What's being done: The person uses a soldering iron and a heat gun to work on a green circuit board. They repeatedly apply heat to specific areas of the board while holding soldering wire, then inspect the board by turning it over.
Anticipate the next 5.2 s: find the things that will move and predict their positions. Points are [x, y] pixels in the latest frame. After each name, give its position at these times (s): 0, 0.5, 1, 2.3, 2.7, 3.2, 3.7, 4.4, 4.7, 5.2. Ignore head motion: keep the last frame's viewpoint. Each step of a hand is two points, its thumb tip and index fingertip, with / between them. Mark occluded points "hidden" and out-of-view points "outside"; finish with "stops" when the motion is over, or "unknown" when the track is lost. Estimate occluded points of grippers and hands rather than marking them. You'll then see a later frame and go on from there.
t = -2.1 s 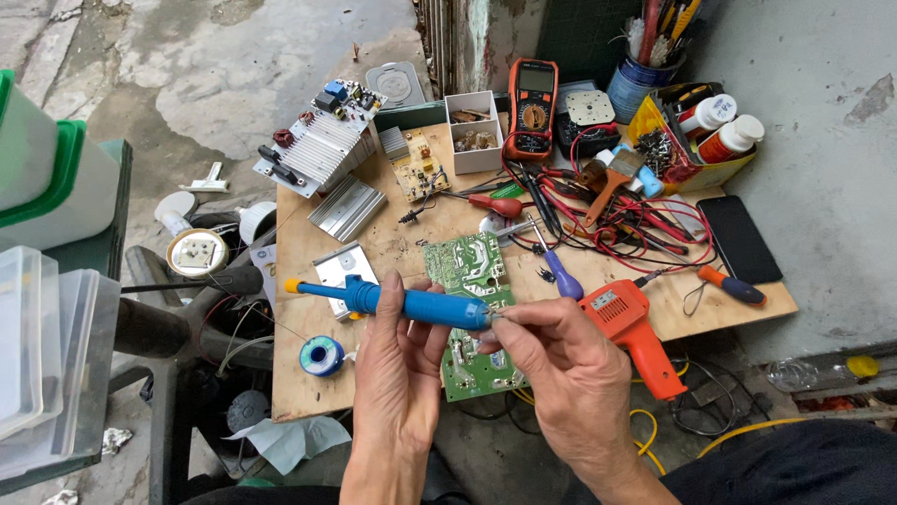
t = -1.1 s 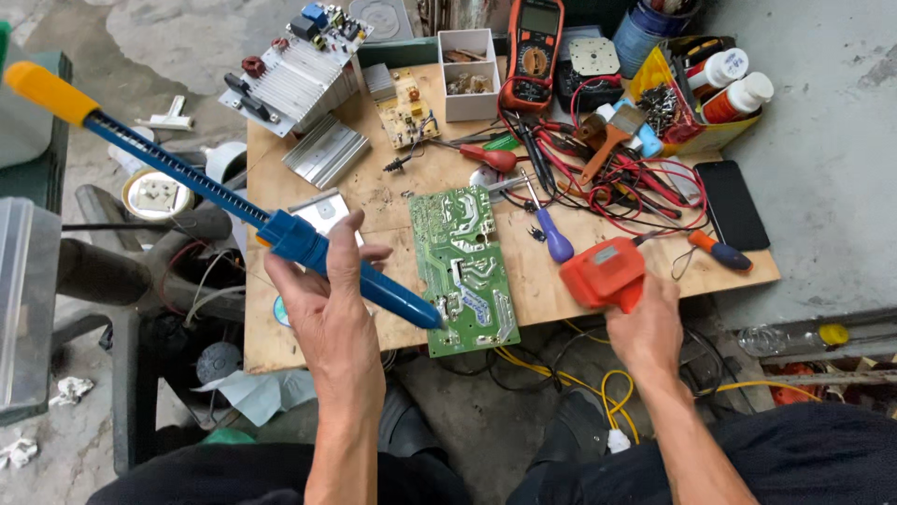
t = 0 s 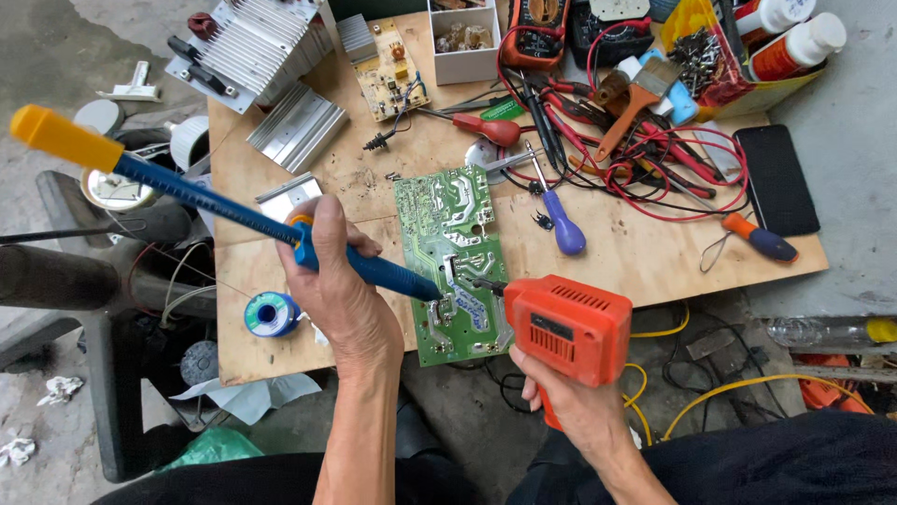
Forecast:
blue desoldering pump with yellow plunger: [301, 240] [300, 259] [295, 269] [267, 293] [267, 292] [270, 291] [268, 292] [276, 280] [283, 273] [288, 273]
small blue pump nozzle: [435, 295] [439, 277] [435, 282] [417, 295] [416, 294] [421, 294] [419, 293] [425, 284] stops
left hand: [326, 203]/[319, 205] [318, 208]/[323, 234] [304, 222]/[314, 243] [267, 245]/[289, 261] [268, 243]/[289, 258] [270, 244]/[291, 257] [268, 244]/[287, 258] [274, 234]/[295, 257] [281, 227]/[302, 251] [287, 227]/[305, 249]
right hand: [517, 352]/[524, 371] [508, 348]/[517, 368] [507, 343]/[514, 361] stops

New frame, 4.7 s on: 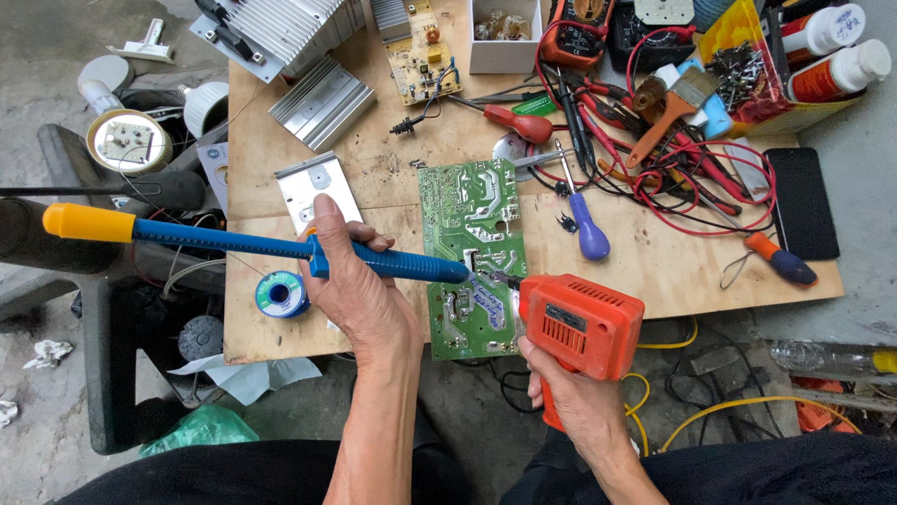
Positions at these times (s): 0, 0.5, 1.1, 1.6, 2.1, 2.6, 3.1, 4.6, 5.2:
blue desoldering pump with yellow plunger: [314, 254] [319, 254] [333, 241] [334, 238] [344, 235] [352, 232] [361, 228] [572, 419] [526, 398]
orange soldering gun: [579, 327] [579, 328] [582, 325] [583, 325] [584, 325] [585, 326] [583, 326] [760, 283] [740, 298]
small blue pump nozzle: [462, 274] [464, 274] [470, 269] [470, 268] [473, 266] [474, 266] [474, 265] [372, 360] [335, 369]
left hand: [317, 205]/[334, 232] [323, 206]/[337, 231] [342, 196]/[348, 215] [342, 194]/[353, 215] [358, 190]/[367, 209] [367, 187]/[378, 208] [379, 181]/[385, 206] [549, 393]/[568, 386] [493, 377]/[520, 363]
right hand: [524, 342]/[532, 365] [525, 342]/[532, 363] [527, 340]/[533, 362] [528, 340]/[533, 363] [529, 339]/[534, 364] [529, 339]/[535, 364] [529, 340]/[534, 364] [644, 300]/[635, 279] [636, 315]/[633, 290]

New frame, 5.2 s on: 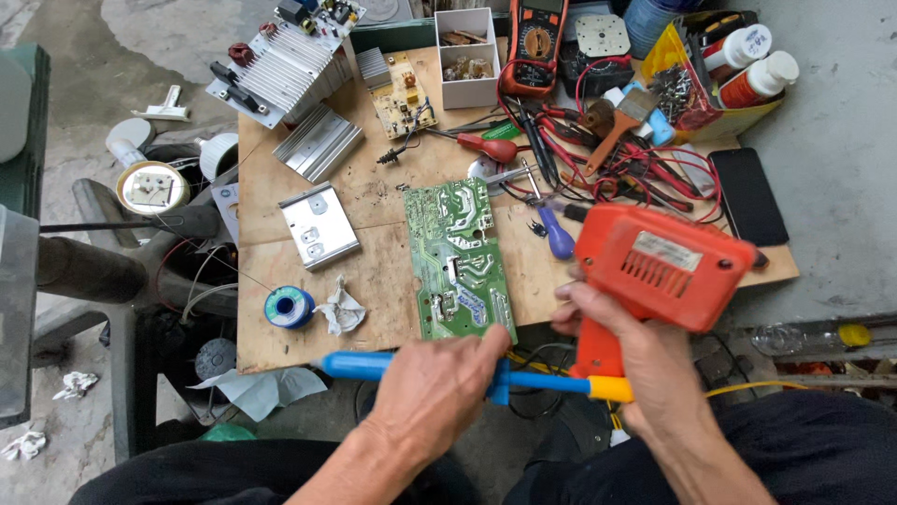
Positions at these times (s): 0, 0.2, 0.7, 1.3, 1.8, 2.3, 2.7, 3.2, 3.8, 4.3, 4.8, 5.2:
blue desoldering pump with yellow plunger: [493, 377] [462, 393] [456, 395] [323, 226] [317, 248] [323, 249] [322, 252] [329, 249] [333, 248] [339, 243] [281, 264] [345, 262]
orange soldering gun: [656, 269] [598, 293] [588, 290] [576, 321] [554, 322] [552, 323] [551, 326] [555, 319] [553, 320] [551, 319] [643, 318] [648, 325]
small blue pump nozzle: [325, 365] [332, 376] [342, 385] [424, 285] [434, 273] [437, 274] [438, 270] [445, 269] [444, 269] [445, 268] [427, 268] [360, 325]
left hand: [467, 366]/[489, 349] [487, 377]/[508, 345] [496, 384]/[507, 359] [360, 186]/[349, 197] [335, 206]/[332, 214] [340, 209]/[340, 220] [336, 211]/[338, 225] [342, 210]/[344, 223] [346, 208]/[348, 222] [354, 201]/[357, 229] [282, 216]/[295, 235] [392, 251]/[361, 224]
right hand: [574, 292]/[575, 274] [529, 320]/[524, 303] [519, 318]/[512, 306] [527, 341]/[531, 359] [508, 341]/[515, 350] [506, 341]/[514, 351] [507, 343]/[517, 354] [509, 339]/[518, 354] [506, 338]/[515, 352] [505, 337]/[513, 351] [580, 316]/[584, 319] [581, 324]/[579, 348]

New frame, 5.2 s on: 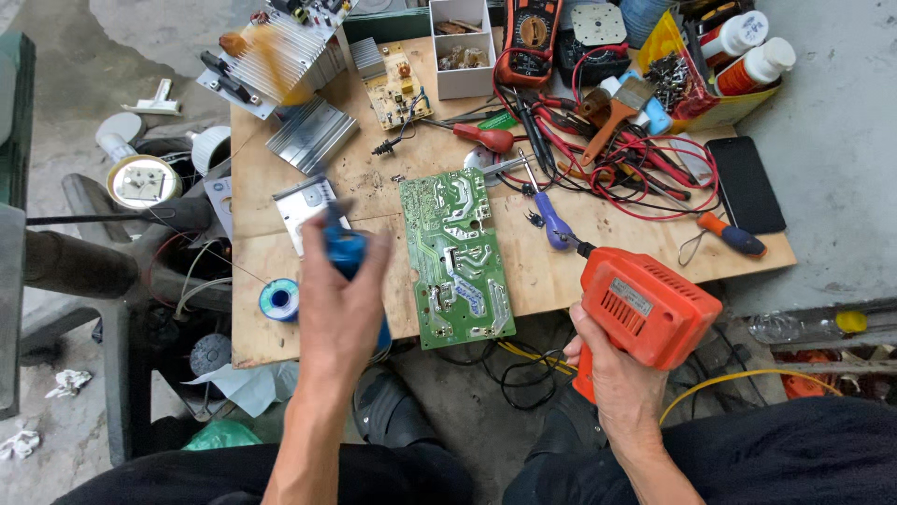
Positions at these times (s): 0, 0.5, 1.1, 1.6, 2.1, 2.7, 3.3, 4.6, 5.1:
blue desoldering pump with yellow plunger: [341, 247] [435, 386] [477, 387] [484, 365] [488, 335] [521, 361] [310, 285] [311, 310] [293, 310]
orange soldering gun: [646, 309] [701, 267] [613, 294] [646, 306] [662, 312] [686, 292] [596, 282] [585, 271] [585, 271]
small blue pump nozzle: [357, 311] [262, 392] [310, 358] [379, 321] [413, 288] [377, 303] [448, 347] [437, 332] [417, 326]
left hand: [387, 235]/[356, 209] [442, 416]/[448, 361] [454, 379]/[475, 357] [534, 362]/[538, 348] [561, 359]/[565, 356] [530, 357]/[538, 337] [245, 200]/[292, 224] [243, 262]/[290, 274] [233, 268]/[271, 276]
right hand: [579, 309]/[577, 333] [620, 283]/[616, 266] [546, 315]/[537, 319] [573, 318]/[564, 305] [585, 317]/[585, 324] [610, 303]/[597, 290] [603, 312]/[639, 280] [425, 350]/[436, 328] [404, 347]/[414, 321]

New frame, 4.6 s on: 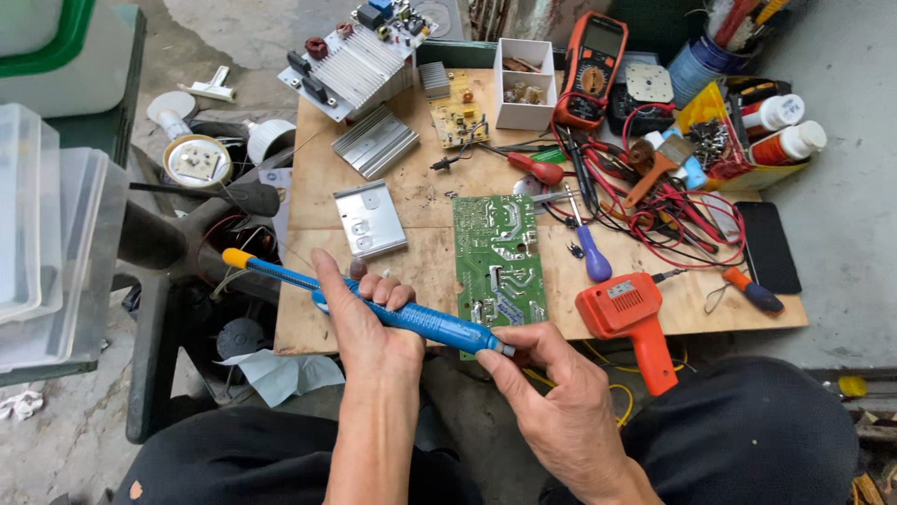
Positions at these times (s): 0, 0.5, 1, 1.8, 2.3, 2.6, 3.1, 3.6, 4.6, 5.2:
blue desoldering pump with yellow plunger: [378, 307] [357, 306] [363, 314] [345, 311] [309, 323] [314, 320] [316, 323] [314, 324] [324, 324] [331, 323]
small blue pump nozzle: [495, 345] [473, 336] [470, 343] [458, 351] [470, 311] [463, 309] [429, 265] [429, 267] [483, 323] [471, 333]
left hand: [315, 253]/[354, 270] [302, 257]/[333, 270] [303, 270]/[337, 281] [279, 264]/[320, 283] [237, 286]/[281, 299] [252, 282]/[294, 296] [255, 288]/[300, 290] [259, 284]/[301, 298] [261, 284]/[308, 295] [269, 283]/[317, 291]
right hand: [487, 359]/[498, 341] [462, 355]/[473, 331] [453, 370]/[463, 329] [449, 365]/[452, 348] [481, 311]/[455, 299] [475, 311]/[449, 299] [420, 272]/[428, 253] [422, 277]/[428, 261] [498, 320]/[475, 310] [488, 332]/[475, 320]

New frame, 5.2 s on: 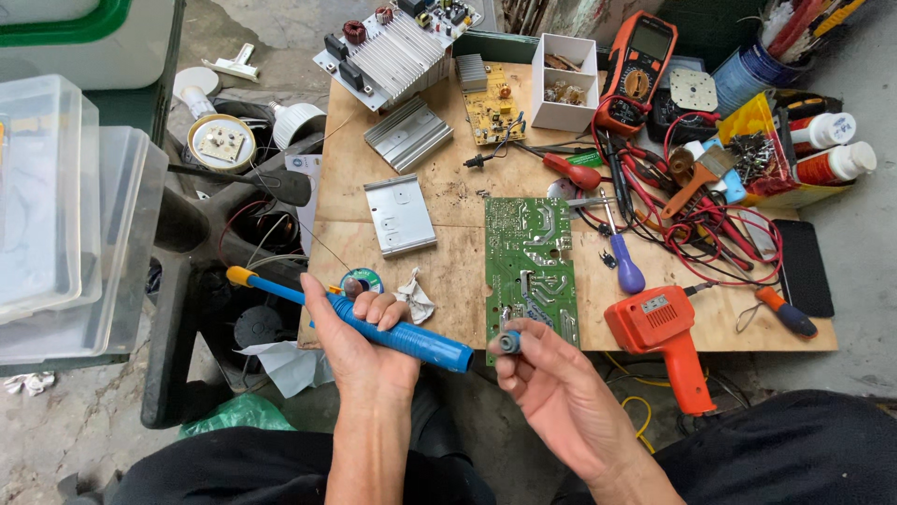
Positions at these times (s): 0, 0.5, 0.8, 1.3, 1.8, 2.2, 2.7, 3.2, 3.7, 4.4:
blue desoldering pump with yellow plunger: [362, 321] [363, 324] [368, 328] [355, 319] [359, 311] [385, 316] [405, 312] [539, 380] [546, 404] [547, 406]
small blue pump nozzle: [507, 341] [492, 352] [474, 352] [488, 352] [498, 358] [519, 362] [530, 372] [365, 366] [389, 372] [429, 361]
left hand: [301, 277]/[349, 287] [294, 287]/[345, 290] [288, 291]/[342, 291] [277, 284]/[341, 302] [290, 274]/[345, 283] [333, 275]/[377, 287] [363, 273]/[394, 296] [520, 397]/[511, 362] [559, 423]/[551, 375] [591, 406]/[586, 404]
right hand: [526, 342]/[511, 328] [487, 371]/[494, 342] [473, 368]/[474, 345] [488, 368]/[488, 348] [500, 363]/[495, 357] [528, 367]/[508, 333] [532, 372]/[527, 368] [807, 248]/[682, 265] [693, 329]/[581, 339] [658, 348]/[591, 380]

